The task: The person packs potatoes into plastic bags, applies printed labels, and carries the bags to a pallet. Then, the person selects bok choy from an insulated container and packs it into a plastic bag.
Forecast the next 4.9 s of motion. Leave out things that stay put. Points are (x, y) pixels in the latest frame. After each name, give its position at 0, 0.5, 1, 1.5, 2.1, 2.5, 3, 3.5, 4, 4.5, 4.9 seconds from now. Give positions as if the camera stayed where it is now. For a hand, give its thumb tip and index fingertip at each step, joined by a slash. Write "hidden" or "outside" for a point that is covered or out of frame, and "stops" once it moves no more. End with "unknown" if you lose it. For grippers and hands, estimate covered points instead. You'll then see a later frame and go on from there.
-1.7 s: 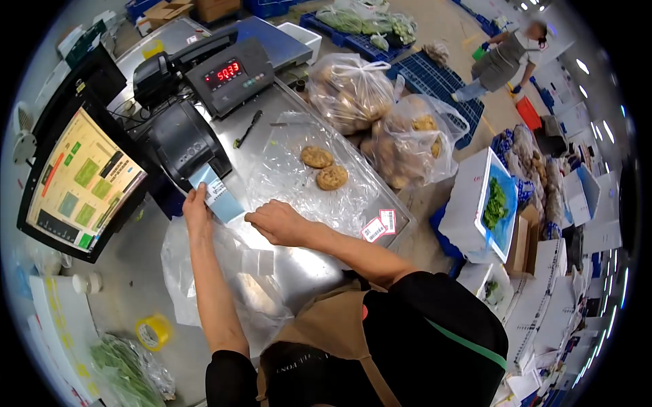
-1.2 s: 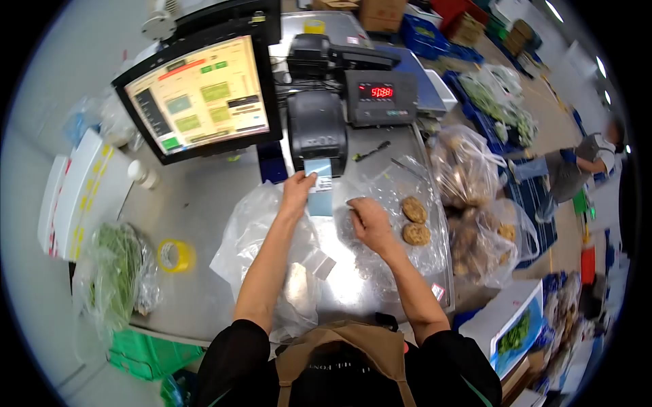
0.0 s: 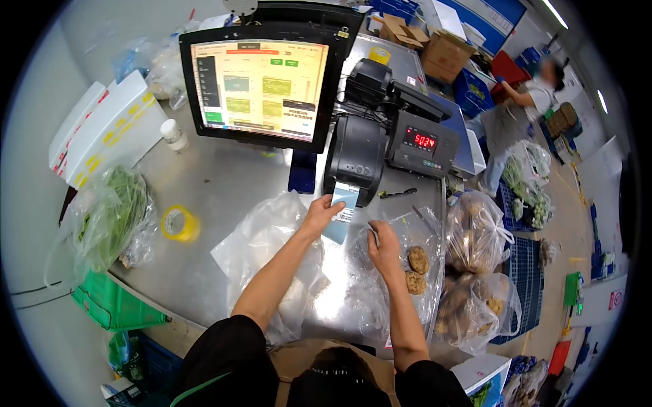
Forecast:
white printed label: hidden hidden (345, 194) (345, 194) (340, 190) (378, 184) (448, 231) (485, 259) stops
white printed label: hidden (343, 210) (343, 210) (343, 210) (343, 210) (343, 210) (343, 210) (343, 210) (336, 207) (405, 191) (534, 265)
left hand: (343, 204)/(344, 200) (341, 205)/(342, 202) (338, 216)/(340, 210) (340, 206)/(341, 202) (343, 201)/(345, 197) (340, 211)/(342, 204) (334, 223)/(335, 218) (333, 218)/(333, 211) (334, 214)/(336, 211) (331, 224)/(333, 217) (330, 231)/(327, 219)
right hand: (371, 233)/(373, 224) (364, 204)/(367, 195) (367, 212)/(370, 202) (363, 211)/(366, 201) (346, 201)/(348, 199) (387, 192)/(388, 192) (480, 256)/(484, 255) (394, 215)/(398, 203) (343, 215)/(348, 212) (422, 197)/(421, 195) (533, 268)/(534, 268)

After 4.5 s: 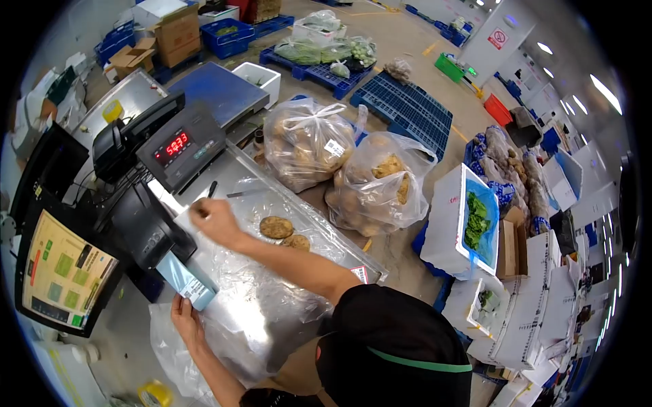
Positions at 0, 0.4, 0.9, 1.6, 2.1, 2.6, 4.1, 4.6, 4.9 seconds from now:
clear bag of potatoes: (379, 184) (379, 184) (388, 182) (413, 170) (436, 158) (437, 152) (403, 163) (401, 162) (392, 171)
white printed label: (185, 219) (378, 106) hidden hidden hidden hidden (391, 157) (386, 157) (378, 167)
left hand: (187, 298)/(183, 290) (186, 310)/(176, 304) (362, 225)/(357, 220) (402, 171)/(403, 160) (443, 195)/(442, 204) (457, 143)/(434, 142) (415, 186)/(413, 180) (410, 179)/(405, 177) (372, 192)/(366, 193)
right hand: (192, 212)/(192, 211) (378, 111)/(380, 110) (372, 152)/(370, 150) (444, 137)/(443, 145) (473, 125)/(467, 130) (458, 144)/(443, 143) (426, 140)/(419, 148) (429, 160)/(413, 161) (440, 174)/(436, 168)

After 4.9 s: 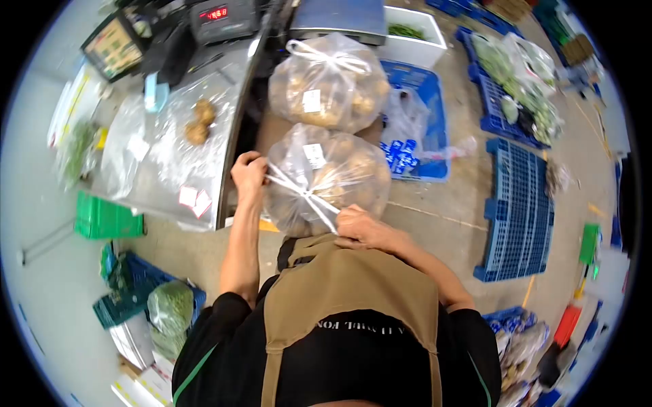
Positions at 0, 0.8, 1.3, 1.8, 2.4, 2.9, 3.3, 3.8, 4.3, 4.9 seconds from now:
clear bag of potatoes: (327, 179) (313, 182) (316, 180) (352, 209) (457, 220) (472, 231) (477, 216) (492, 200) (487, 200) (482, 190)
white printed label: (312, 101) (312, 101) (312, 101) (312, 101) (304, 105) (299, 109) hidden hidden hidden hidden
white printed label: (315, 156) (306, 163) (309, 164) (375, 198) hidden hidden hidden hidden hidden hidden
left hand: (264, 161)/(261, 157) (273, 205)/(276, 197) (281, 188)/(285, 178) (312, 131)/(311, 121) (333, 75)/(319, 68) (327, 62)/(318, 62) (342, 65)/(334, 56) (348, 57)/(328, 58) (330, 75)/(320, 76) (341, 80)/(330, 85)
right hand: (339, 247)/(351, 237) (302, 203)/(295, 195) (289, 208)/(283, 208) (372, 259)/(365, 255) (470, 250)/(463, 251) (488, 243)/(484, 247) (490, 204)/(486, 208) (489, 185)/(485, 190) (493, 187)/(489, 192) (494, 186)/(491, 191)

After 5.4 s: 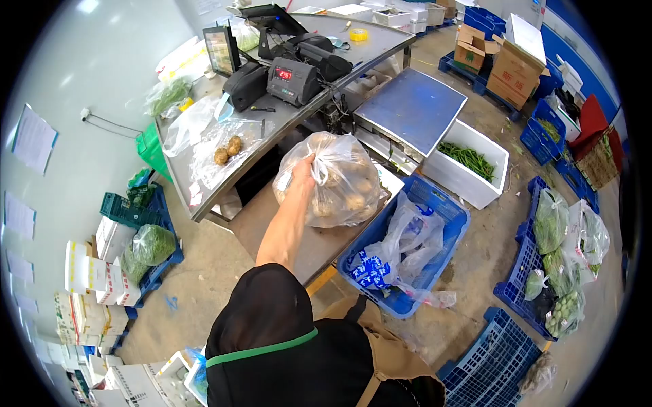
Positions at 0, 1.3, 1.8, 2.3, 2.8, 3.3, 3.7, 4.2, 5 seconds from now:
clear bag of potatoes: (330, 180) (331, 176) (334, 182) (332, 193) (376, 294) (435, 333) (485, 345) (516, 378) outside
clear bag of potatoes: hidden hidden (409, 351) (401, 362) (397, 368) (391, 396) outside outside outside
left hand: (313, 155)/(316, 155) (318, 142)/(323, 144) (304, 148)/(312, 149) (308, 166)/(316, 170) (365, 287)/(360, 297) (441, 332)/(437, 340) (505, 344)/(504, 350) (532, 383)/(532, 385) outside
right hand: (423, 349)/(419, 352) (421, 348)/(415, 353) (414, 362)/(406, 365) (408, 378)/(404, 377) (401, 389)/(400, 386) outside outside outside outside

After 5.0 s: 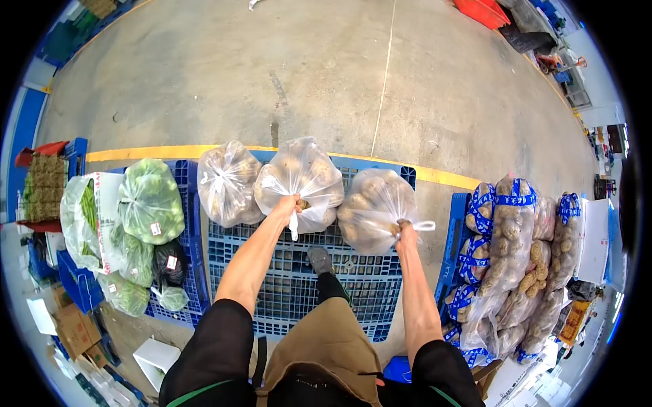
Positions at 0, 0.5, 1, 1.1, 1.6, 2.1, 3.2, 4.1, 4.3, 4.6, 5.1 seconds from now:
clear bag of potatoes: (378, 211) (371, 190) (371, 199) stops
left hand: (298, 191)/(301, 200) (310, 181)/(304, 182) (277, 315)/(276, 319) (274, 342)/(274, 346) (264, 371)/(266, 364) (337, 395)/(338, 391) outside outside outside outside outside
right hand: (400, 222)/(399, 220) (378, 177)/(381, 170) (368, 332)/(366, 333) (355, 376)/(352, 377) outside outside outside outside outside outside outside

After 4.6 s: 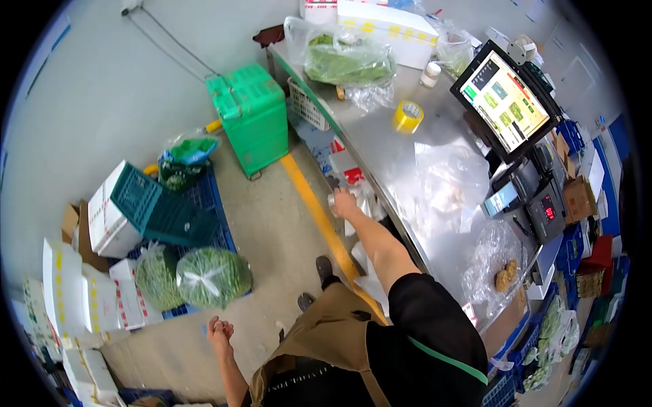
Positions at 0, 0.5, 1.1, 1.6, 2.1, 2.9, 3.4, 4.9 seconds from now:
empty translucent plastic bag: (351, 206) (343, 196) (272, 174) (321, 219) (384, 331) (446, 399) (450, 405) outside
left hand: (218, 320)/(217, 316) (240, 261)/(240, 258) (279, 198)/(276, 186) (329, 233)/(324, 237) (388, 366)/(382, 366) (454, 405)/(452, 406) (490, 380)/(488, 383) (485, 396)/(481, 398)
right hand: (333, 206)/(338, 192) (346, 189)/(346, 189) (291, 153)/(289, 160) (340, 228)/(340, 229) (387, 372)/(383, 374) outside outside outside

